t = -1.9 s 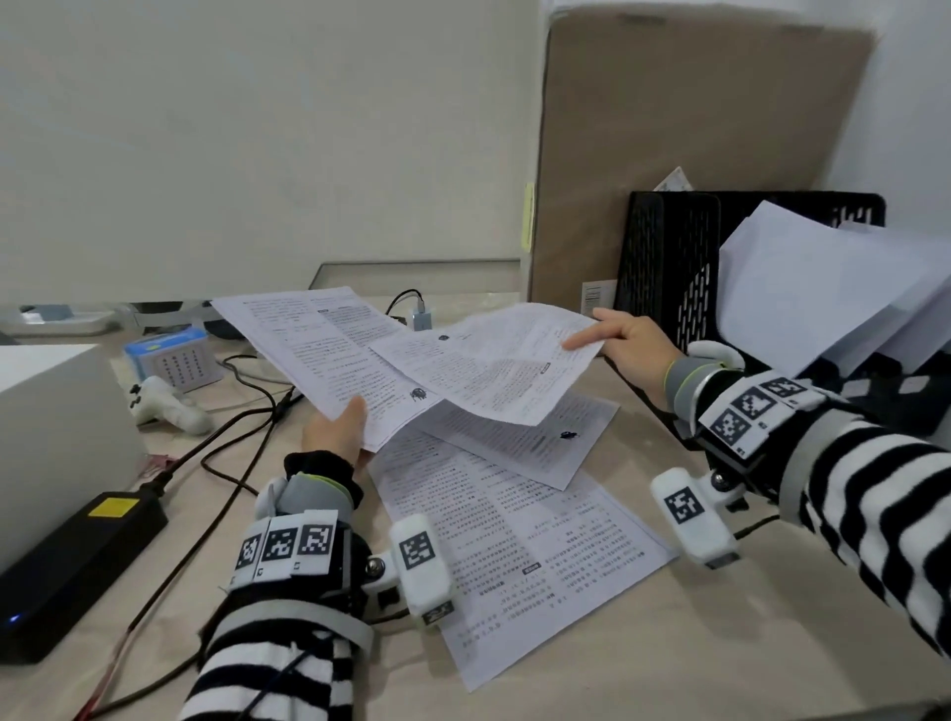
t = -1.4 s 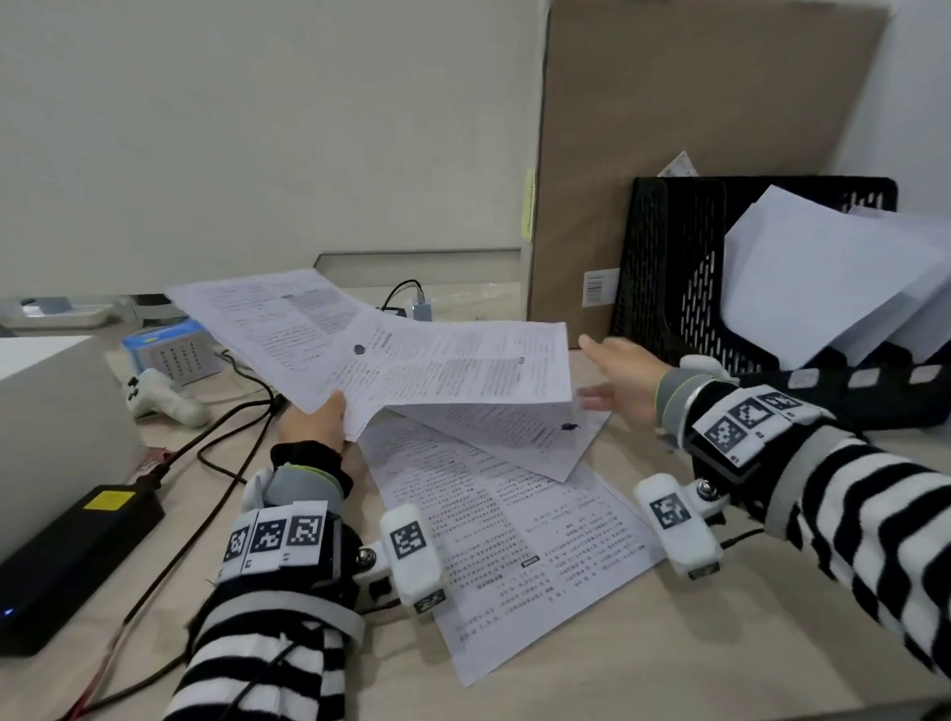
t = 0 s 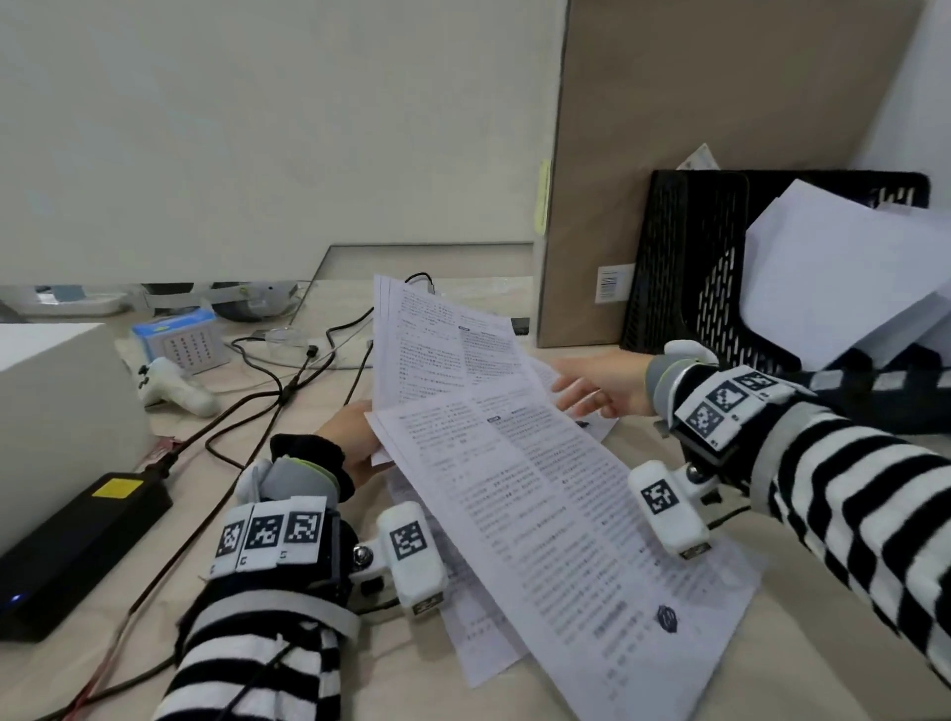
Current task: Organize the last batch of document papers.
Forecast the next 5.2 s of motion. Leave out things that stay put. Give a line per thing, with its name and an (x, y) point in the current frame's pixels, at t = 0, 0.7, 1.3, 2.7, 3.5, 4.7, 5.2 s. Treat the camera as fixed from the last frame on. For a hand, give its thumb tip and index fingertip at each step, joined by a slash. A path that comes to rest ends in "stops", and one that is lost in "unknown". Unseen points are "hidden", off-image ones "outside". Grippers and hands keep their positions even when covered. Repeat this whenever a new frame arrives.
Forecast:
stack of printed papers: (443, 354) (414, 355) (457, 364) (349, 342) (401, 353) (327, 343) (330, 348)
printed sheet with round scribble: (565, 538) (527, 401) (468, 360) (357, 342) hidden hidden hidden
printed sheet with small scribble: (594, 424) (594, 424) (594, 424) (551, 256) (413, 330) (334, 340) (337, 345)
printed sheet with large scribble: (478, 617) (478, 617) (478, 617) (478, 617) (478, 617) (503, 434) (493, 433)
left hand: (398, 421)/(416, 426) (406, 382)/(426, 408) (417, 405)/(419, 399) (356, 380)/(348, 371) (376, 362)/(380, 368) (329, 387)/(314, 385) (330, 387)/(313, 387)
right hand: (548, 360)/(553, 394) (599, 365)/(614, 363) (527, 341)/(519, 362) (616, 317)/(601, 307) (500, 367)/(497, 351) (556, 430)/(586, 437) (555, 422)/(575, 406)

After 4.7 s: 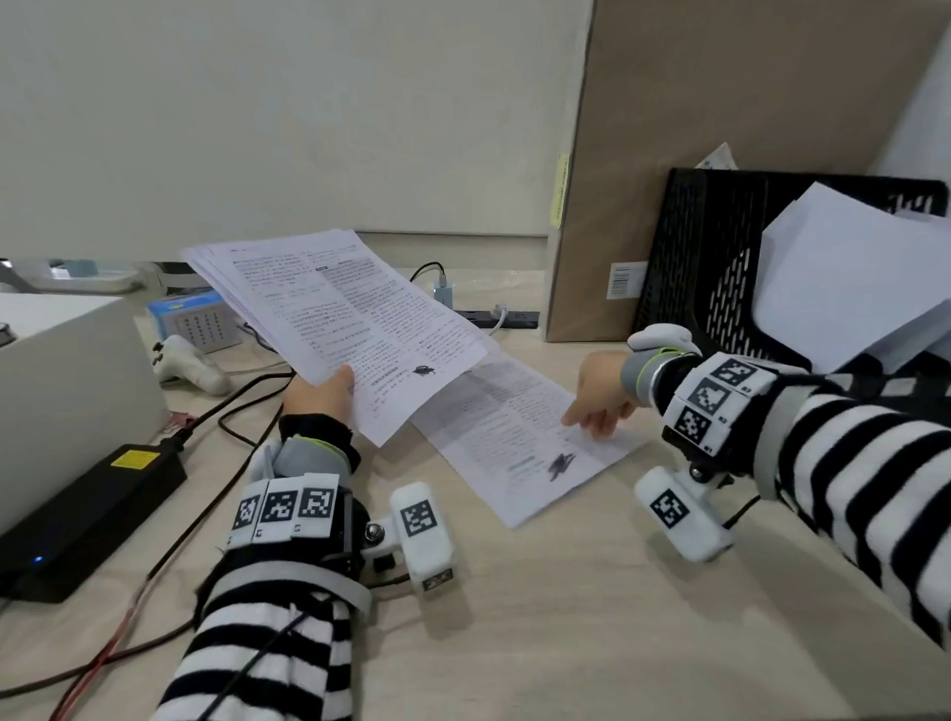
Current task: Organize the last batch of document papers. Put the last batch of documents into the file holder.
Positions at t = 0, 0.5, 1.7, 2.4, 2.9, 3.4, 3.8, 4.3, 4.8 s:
stack of printed papers: (342, 327) (344, 333) (444, 360) (520, 276) (510, 298) (554, 279) (668, 220) (824, 122) (751, 201)
printed sheet with large scribble: (513, 424) (503, 422) (503, 308) (597, 265) (582, 289) (657, 260) (827, 188) outside hidden
left hand: (342, 370)/(326, 368) (343, 371)/(326, 371) (411, 352)/(422, 360) (461, 341)/(452, 321) (481, 325)/(469, 316) (501, 279)/(505, 286) (620, 155)/(626, 172) (798, 106)/(779, 136) (779, 188)/(741, 227)
right hand: (565, 422)/(594, 430) (564, 415)/(583, 400) (562, 333)/(558, 340) (606, 321)/(600, 299) (577, 345)/(585, 313) (639, 311)/(615, 305) (781, 241)/(781, 231) (789, 274)/(814, 307) (757, 306)/(761, 317)

